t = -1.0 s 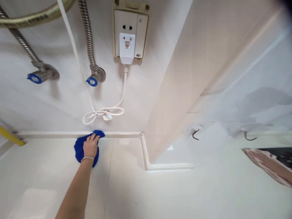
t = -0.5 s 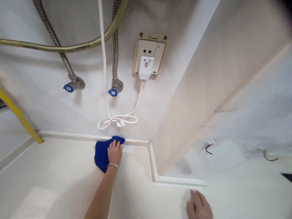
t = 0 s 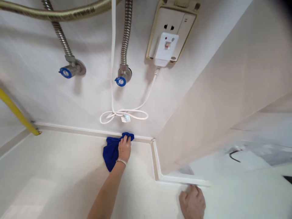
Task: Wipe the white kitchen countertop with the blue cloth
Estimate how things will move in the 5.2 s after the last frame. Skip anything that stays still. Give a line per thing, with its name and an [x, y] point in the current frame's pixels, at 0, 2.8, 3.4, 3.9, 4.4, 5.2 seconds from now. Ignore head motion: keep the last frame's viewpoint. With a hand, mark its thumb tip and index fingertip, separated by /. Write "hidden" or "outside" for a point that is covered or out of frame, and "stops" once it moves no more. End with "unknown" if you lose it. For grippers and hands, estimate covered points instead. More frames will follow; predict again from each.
blue cloth: [115, 151] [42, 148] [79, 152] [97, 151] [114, 152] [126, 149]
left hand: [128, 142]/[130, 137] [60, 136]/[58, 130] [94, 142]/[95, 135] [111, 144]/[114, 137] [127, 145]/[130, 138] [141, 145]/[145, 141]

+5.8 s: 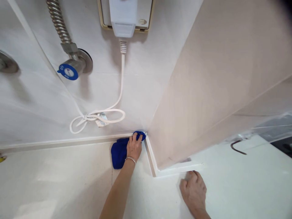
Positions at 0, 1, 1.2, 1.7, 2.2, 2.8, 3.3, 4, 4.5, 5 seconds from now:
blue cloth: [123, 151] [95, 161] [86, 173] outside outside outside outside outside outside outside
left hand: [138, 142]/[142, 135] [112, 153]/[111, 145] [107, 164]/[108, 153] outside outside outside outside outside outside/[94, 215] outside
right hand: [186, 179]/[189, 172] [187, 178]/[189, 172] [187, 178]/[189, 171] [194, 198]/[193, 186] outside outside outside outside outside outside

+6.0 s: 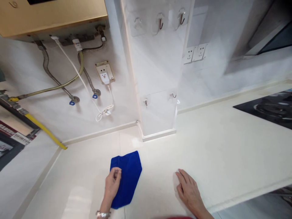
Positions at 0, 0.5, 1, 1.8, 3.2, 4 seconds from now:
blue cloth: [126, 179] [122, 175] [119, 175] [132, 176] [131, 174] [159, 165]
left hand: [122, 172]/[122, 172] [118, 173]/[119, 174] [115, 180]/[112, 170] [144, 189]/[148, 184] [139, 170]/[135, 160] [169, 168]/[168, 156]

